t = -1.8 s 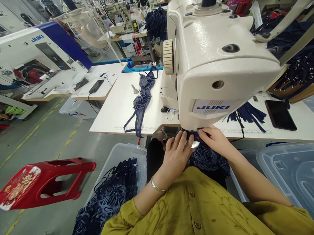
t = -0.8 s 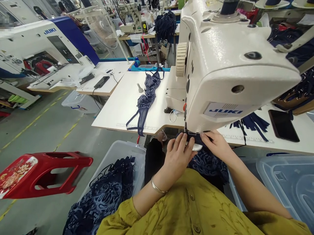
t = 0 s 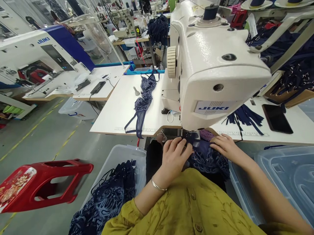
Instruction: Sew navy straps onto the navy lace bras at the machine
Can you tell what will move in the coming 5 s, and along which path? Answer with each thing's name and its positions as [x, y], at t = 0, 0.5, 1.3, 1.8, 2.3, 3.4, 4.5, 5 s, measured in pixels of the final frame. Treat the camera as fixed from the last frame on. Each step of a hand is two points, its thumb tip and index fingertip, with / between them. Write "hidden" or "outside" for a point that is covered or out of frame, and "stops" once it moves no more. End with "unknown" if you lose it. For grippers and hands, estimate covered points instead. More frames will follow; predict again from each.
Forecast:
navy lace bra: [202, 155] [192, 155] [203, 160] [203, 161] [204, 155] [212, 162] [207, 159] [207, 157]
navy strap with slider: hidden hidden hidden hidden hidden [234, 127] [204, 131] [201, 133]
left hand: [189, 151]/[190, 146] [149, 139]/[148, 135] [184, 152]/[193, 138] [184, 150]/[192, 137] [181, 147]/[190, 137] [197, 170]/[197, 147] [189, 155]/[197, 149] [191, 154]/[200, 147]
right hand: [211, 146]/[211, 146] [194, 142]/[195, 145] [199, 130]/[199, 129] [198, 129]/[199, 132] [205, 125]/[204, 129] [234, 129]/[231, 133] [200, 131]/[205, 133] [197, 134]/[201, 134]

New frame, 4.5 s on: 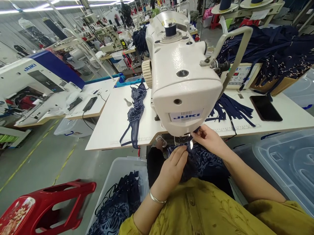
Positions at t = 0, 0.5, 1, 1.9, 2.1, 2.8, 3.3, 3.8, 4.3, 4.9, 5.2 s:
left hand: [183, 160]/[190, 152] [185, 159]/[193, 150] [184, 159]/[192, 149] [189, 152]/[191, 142] [190, 151]/[190, 140] [192, 150]/[190, 138] stops
right hand: [191, 133]/[197, 135] [189, 137]/[193, 136] [188, 137]/[191, 136] [186, 129]/[183, 124] [185, 128]/[180, 123] [185, 127]/[180, 120] [185, 127]/[181, 121] [185, 128]/[181, 124] [185, 129]/[181, 121] [185, 127]/[180, 117] [185, 126]/[180, 117]

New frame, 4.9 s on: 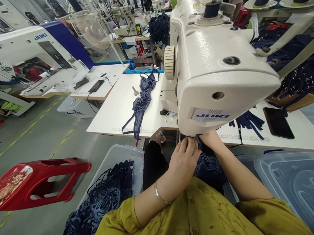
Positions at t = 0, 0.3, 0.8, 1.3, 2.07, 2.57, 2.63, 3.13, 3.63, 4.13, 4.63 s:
navy lace bra: [209, 165] [208, 165] [207, 164] [208, 166] [194, 176] [192, 176] [194, 175] [195, 165] [192, 163] [204, 168] [217, 168]
navy strap with slider: hidden hidden hidden hidden [223, 178] [227, 175] [232, 167] outside outside [264, 144] [190, 160]
left hand: [199, 151]/[196, 140] [199, 150]/[196, 139] [197, 150]/[194, 140] [199, 152]/[199, 141] [184, 155]/[192, 153] [187, 159]/[192, 158] [190, 164]/[189, 165] [154, 158]/[147, 163] [137, 144]/[132, 141] [153, 148]/[144, 136] [187, 160]/[185, 157]
right hand: [192, 126]/[189, 115] [193, 126]/[189, 116] [191, 126]/[188, 116] [193, 125]/[188, 116] [200, 177]/[199, 179] [206, 178]/[203, 179] [216, 168]/[211, 169] outside outside [280, 141]/[268, 133] [192, 164]/[188, 161]

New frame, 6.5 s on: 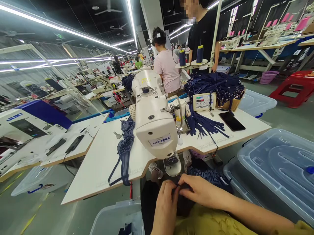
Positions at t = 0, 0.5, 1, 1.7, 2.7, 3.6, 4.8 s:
navy lace bra: [199, 180] [183, 188] [184, 193] [187, 194] [187, 192] [182, 184] [191, 180]
navy strap with slider: [178, 186] [185, 179] [192, 171] [187, 168] [196, 178] [182, 158] [179, 155]
left hand: [176, 187]/[177, 190] [176, 181]/[176, 180] [183, 181]/[182, 181] [182, 182]/[182, 176] [181, 184]/[182, 177] [171, 173]/[164, 171] [179, 175]/[179, 164]
right hand: [181, 190]/[179, 188] [188, 177]/[184, 179] [184, 177]/[183, 176] [182, 176]/[182, 177] [185, 185]/[185, 184] [177, 166]/[177, 157] [174, 151]/[173, 151]

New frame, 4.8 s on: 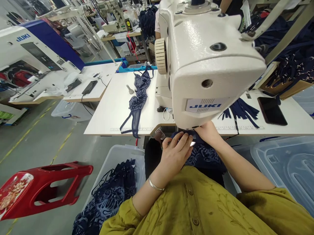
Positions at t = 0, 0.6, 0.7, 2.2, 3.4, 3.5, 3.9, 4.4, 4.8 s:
navy lace bra: [202, 155] [201, 160] [202, 161] [197, 159] [202, 156] stops
navy strap with slider: [195, 129] [201, 132] [203, 134] [198, 133] hidden hidden hidden hidden hidden
left hand: [191, 147]/[193, 138] [195, 149]/[194, 141] [197, 149]/[192, 137] [188, 148]/[187, 141] [192, 145]/[192, 134] [192, 144]/[193, 134] [192, 144]/[193, 133] [192, 144]/[192, 133] [191, 143]/[189, 133]
right hand: [192, 123]/[190, 122] [196, 139]/[197, 141] [197, 141]/[196, 143] [192, 139]/[190, 136] [191, 121]/[188, 120] [190, 120]/[188, 120] [191, 121]/[188, 119] [190, 121]/[188, 120] [193, 120]/[192, 119]

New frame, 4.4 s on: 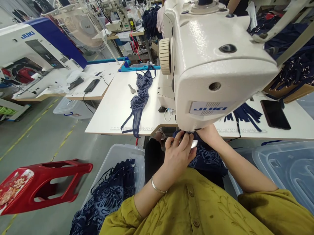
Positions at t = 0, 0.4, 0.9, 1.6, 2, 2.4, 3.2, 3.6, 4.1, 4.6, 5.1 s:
navy lace bra: [205, 158] [204, 159] [205, 164] [181, 161] [195, 165] [200, 170] [201, 178] [197, 160] [203, 158] [204, 156] [205, 156]
left hand: [194, 146]/[194, 135] [193, 145]/[190, 135] [192, 145]/[193, 135] [134, 154]/[137, 152] [182, 161]/[182, 159] [188, 162]/[185, 163] [196, 168]/[189, 159] [185, 149]/[192, 144] [186, 145]/[192, 138] [187, 143]/[192, 135] [186, 143]/[191, 134]

